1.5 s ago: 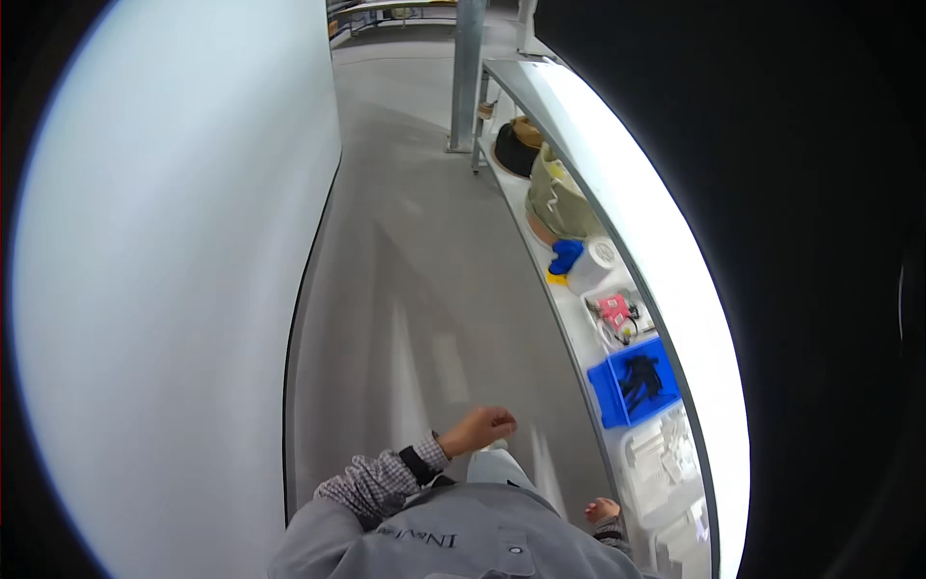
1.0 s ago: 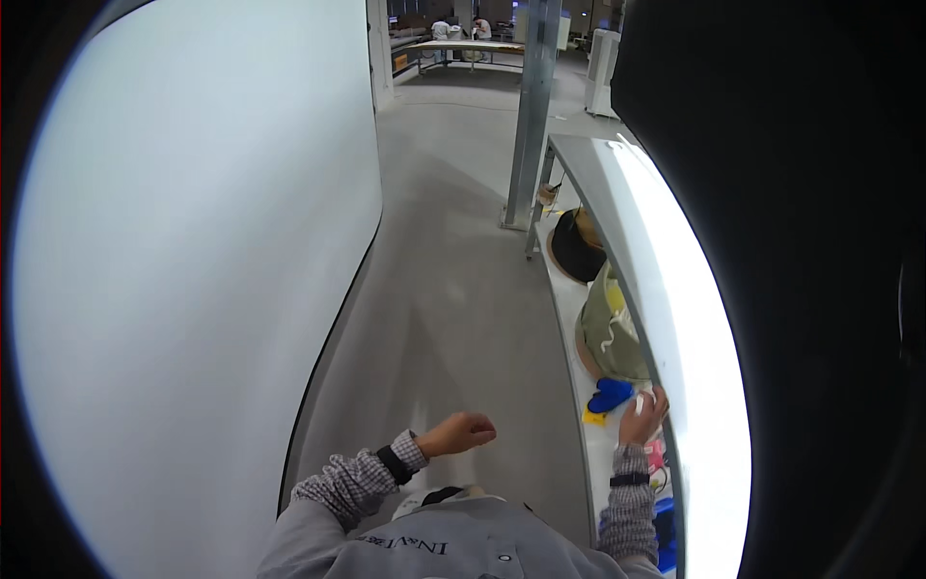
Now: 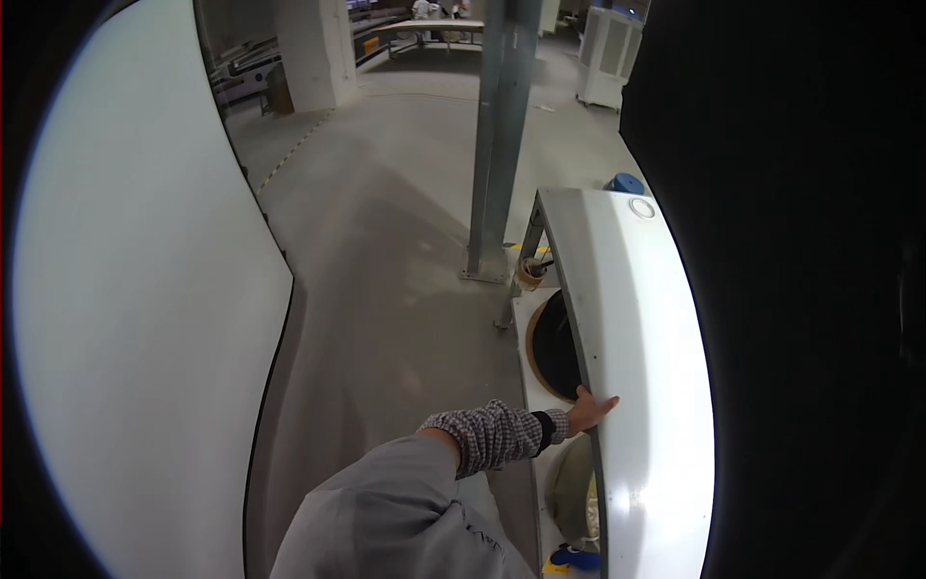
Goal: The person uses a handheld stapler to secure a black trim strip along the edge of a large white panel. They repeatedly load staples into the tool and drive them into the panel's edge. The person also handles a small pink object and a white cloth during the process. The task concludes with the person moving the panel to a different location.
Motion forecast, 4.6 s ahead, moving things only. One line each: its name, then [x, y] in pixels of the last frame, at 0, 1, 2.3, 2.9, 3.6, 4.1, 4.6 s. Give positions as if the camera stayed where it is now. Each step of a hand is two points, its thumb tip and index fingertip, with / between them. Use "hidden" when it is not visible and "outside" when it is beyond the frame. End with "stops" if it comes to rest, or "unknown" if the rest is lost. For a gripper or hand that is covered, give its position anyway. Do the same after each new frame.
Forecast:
long white-topped rolling worktable: [658, 492] [526, 472] [660, 268] [658, 282] [700, 266] [716, 298] [734, 367]
left hand: [614, 395]/[589, 383] [533, 417]/[528, 416] [591, 236]/[593, 238] [600, 242]/[597, 244] [642, 252]/[633, 264] [665, 263]/[662, 271] [671, 261]/[668, 271]
right hand: outside [512, 490]/[519, 494] [577, 307]/[580, 314] [572, 278]/[574, 295] [620, 269]/[620, 282] [659, 269]/[648, 283] [636, 274]/[631, 281]

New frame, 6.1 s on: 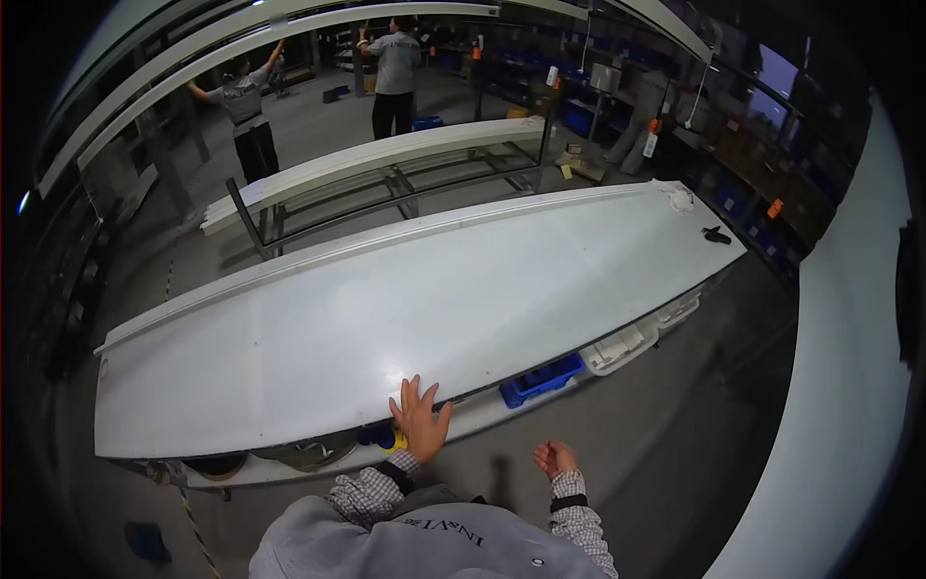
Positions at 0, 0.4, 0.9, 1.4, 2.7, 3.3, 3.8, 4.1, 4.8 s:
long white-topped rolling worktable: [412, 311] [448, 302] [476, 300] [554, 269] [528, 272] [482, 291] [553, 264] [567, 256] [585, 254]
left hand: [448, 408]/[434, 389] [433, 392]/[410, 381] [452, 402]/[433, 430] [505, 378]/[497, 382] [506, 330]/[509, 354] [511, 322]/[512, 346] [511, 329]/[511, 341] [506, 326]/[499, 346] [515, 334]/[507, 351]
right hand: [553, 439]/[548, 441] [677, 343]/[665, 350] [705, 276]/[697, 290] [694, 276]/[679, 276] [665, 246]/[659, 250] [664, 253]/[679, 259] [668, 249]/[660, 254] [668, 248]/[659, 254] [660, 249]/[653, 258]

